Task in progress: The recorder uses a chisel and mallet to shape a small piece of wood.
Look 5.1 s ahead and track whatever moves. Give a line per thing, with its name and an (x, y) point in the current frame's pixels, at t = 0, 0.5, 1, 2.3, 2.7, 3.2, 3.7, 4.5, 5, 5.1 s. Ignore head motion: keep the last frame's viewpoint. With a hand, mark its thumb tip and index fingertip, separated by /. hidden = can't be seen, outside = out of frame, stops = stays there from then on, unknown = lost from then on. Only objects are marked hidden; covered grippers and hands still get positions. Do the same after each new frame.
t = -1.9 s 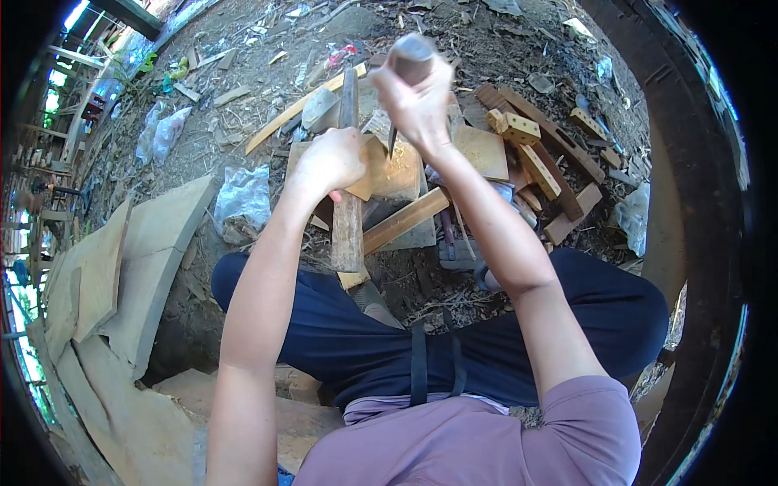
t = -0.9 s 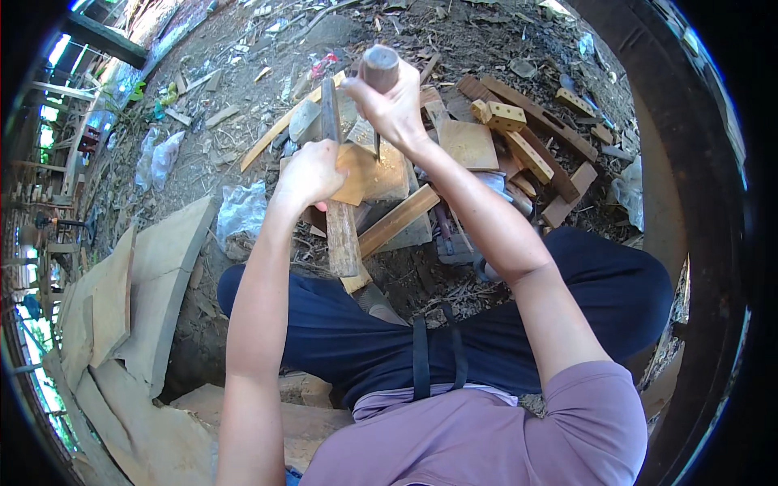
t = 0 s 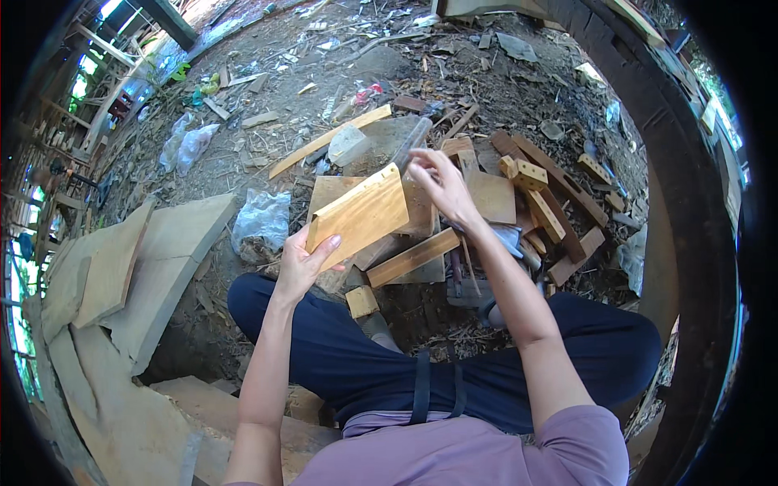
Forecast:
small angled yellow wooden board: (361, 216) (356, 217) (322, 231) (344, 204) (349, 193) (368, 197) (355, 195) (359, 207) (360, 211) (366, 213)
wooden-handled chisel: (452, 188) (462, 207) (462, 207) (462, 207) (462, 207) (459, 209) (473, 144) (374, 114) (388, 133) (388, 130)
left hand: (337, 237)/(338, 220) (287, 218)/(330, 217) (319, 227)/(300, 208) (308, 180)/(332, 164) (327, 175)/(335, 161) (374, 199)/(360, 168) (358, 186)/(343, 159) (370, 215)/(369, 205) stops
right hand: (412, 175)/(417, 151) (406, 164)/(404, 183) (391, 183)/(372, 196) (389, 185)/(396, 194) (483, 190)/(476, 178) (453, 215)/(440, 190) (439, 122)/(446, 133) (333, 116)/(343, 113) (355, 126)/(365, 125) (352, 120)/(362, 121)

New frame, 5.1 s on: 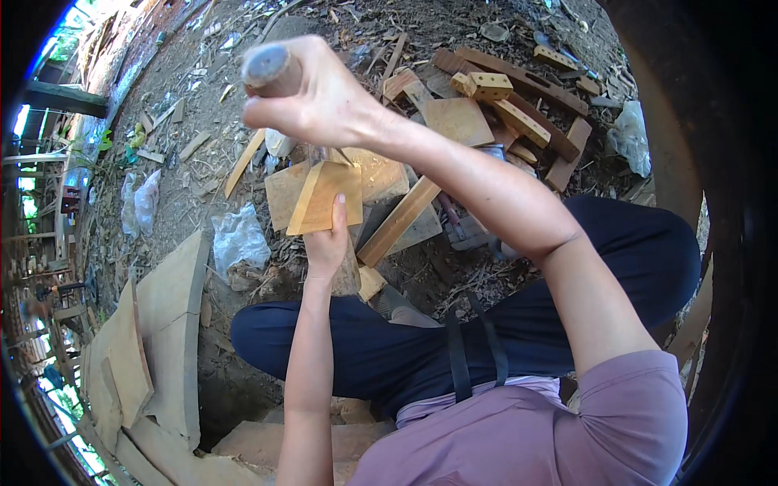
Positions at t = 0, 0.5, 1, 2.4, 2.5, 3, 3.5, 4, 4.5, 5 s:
wooden-handled chisel: (298, 103) (296, 101) (305, 118) (299, 106) (284, 84) (308, 140) (302, 105) (309, 75) (305, 110) (321, 96)
right hand: (247, 116)/(262, 109) (248, 126)/(264, 115) (271, 124)/(280, 119) (255, 117)/(268, 107) (238, 108)/(257, 94) (275, 143)/(283, 134) (263, 119)/(264, 105) (258, 90)/(260, 74) (267, 120)/(272, 104) (284, 105)/(289, 94)

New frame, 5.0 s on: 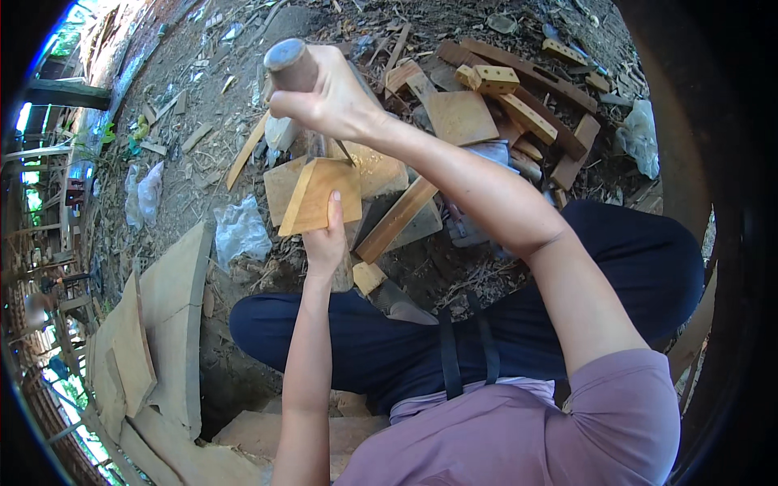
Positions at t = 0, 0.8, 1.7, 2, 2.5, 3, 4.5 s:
wooden-handled chisel: (311, 97) (313, 115) (310, 86) (305, 101) (295, 85) (304, 111) (283, 118)
right hand: (271, 109)/(277, 97) (275, 122)/(273, 106) (260, 104)/(271, 87) (265, 111)/(267, 92) (256, 105)/(255, 89) (268, 123)/(278, 106) (253, 135)/(241, 115)

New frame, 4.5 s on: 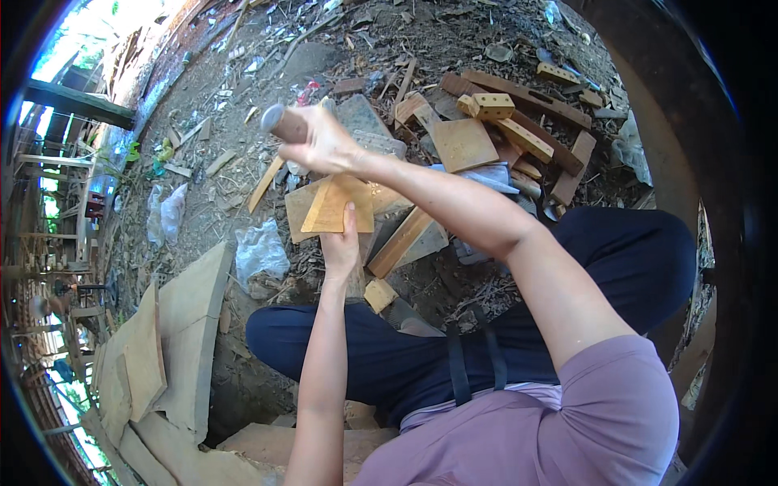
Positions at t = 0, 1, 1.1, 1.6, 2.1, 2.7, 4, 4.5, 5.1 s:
small angled yellow wooden board: (340, 205) (336, 203) (335, 204) (339, 205) (333, 214) (333, 209) (321, 207) (328, 214) (332, 211)
wooden-handled chisel: (306, 139) (316, 118) (325, 125) (324, 133) (314, 119) (328, 133) (382, 167) stops
left hand: (349, 206)/(344, 196) (345, 206)/(341, 198) (349, 208)/(344, 199) (350, 210)/(347, 200) (346, 216)/(343, 208) (336, 211)/(330, 200) (288, 201)/(300, 190) (300, 203)/(306, 193) (305, 199)/(309, 192)
right hand: (282, 151)/(271, 134) (285, 134)/(290, 120) (291, 132)/(300, 119) (298, 143)/(304, 133) (281, 139)/(287, 124) (304, 142)/(303, 131) outside outside (406, 474)/(404, 480)

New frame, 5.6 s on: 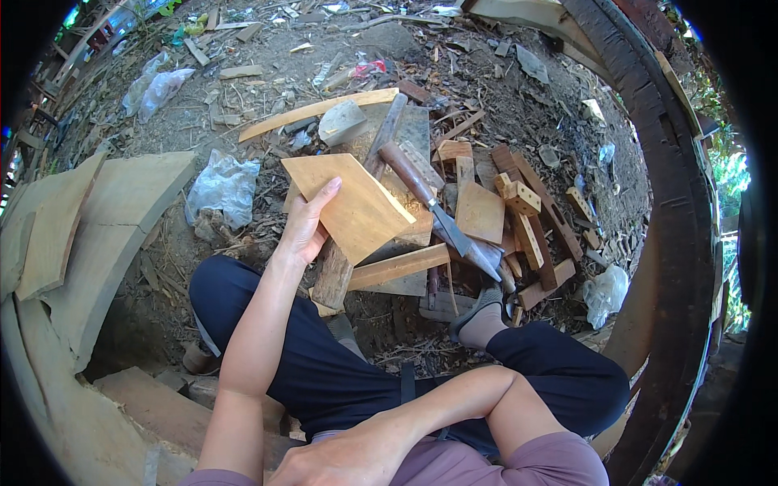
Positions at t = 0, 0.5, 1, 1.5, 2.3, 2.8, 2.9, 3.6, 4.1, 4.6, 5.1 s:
small angled yellow wooden board: (350, 207) (351, 207) (351, 205) (290, 178) (270, 162) (281, 165) (282, 165) (316, 172) (296, 171) (259, 171) (276, 166)
wooden-handled chisel: (428, 199) (428, 199) (428, 199) (428, 199) (428, 199) (428, 199) (428, 199) (424, 192) (410, 193) (337, 251) (457, 248)
long wooden club mallet: (338, 264) (338, 264) (338, 264) (364, 205) (364, 198) (536, 242) (535, 254) (520, 253) stops
left hand: (337, 180)/(336, 173) (339, 180)/(339, 174) (337, 179)/(335, 171) (267, 167)/(269, 165) (241, 160)/(254, 153) (255, 160)/(267, 155) (256, 160)/(268, 155) (310, 162)/(306, 155) (308, 166)/(301, 167) (259, 162)/(258, 158) (274, 156)/(270, 150)
right hand: outside outside (351, 478)/(346, 473) (338, 257)/(342, 240) (389, 279)/(385, 215) (543, 231)/(539, 229) (544, 239)/(538, 241) (428, 198)/(433, 177) (414, 186)/(410, 161) (356, 319)/(350, 316) (432, 300)/(424, 289)

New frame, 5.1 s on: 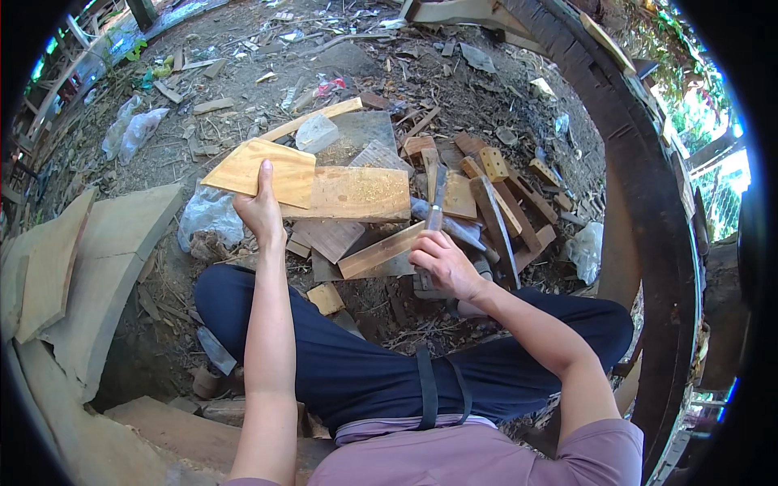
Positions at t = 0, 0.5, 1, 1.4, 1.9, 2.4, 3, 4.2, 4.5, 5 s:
small angled yellow wooden board: (265, 173) (281, 177) (331, 183) (341, 182) (337, 185) (337, 190) (338, 193) (343, 190) stops
wooden-handled chisel: (435, 214) (411, 172) (422, 154) (432, 156) (446, 104) (421, 110) (437, 124) (441, 106) (413, 113) (415, 130)
left hand: (264, 163)/(258, 161) (279, 169)/(271, 164) (341, 188)/(335, 173) (332, 180)/(330, 160) (325, 186)/(323, 173) (330, 193)/(327, 180) (329, 196)/(325, 182) (333, 189)/(329, 179) (334, 195)/(329, 184) (337, 190)/(331, 178)
right hand: (424, 271)/(415, 260) (395, 175)/(404, 161) (390, 136)/(398, 145) (408, 140)/(410, 147) (403, 74)/(405, 87) (385, 107)/(383, 113) (403, 98)/(401, 106) (397, 78)/(393, 80) (375, 103)/(376, 107) (381, 118)/(381, 117)

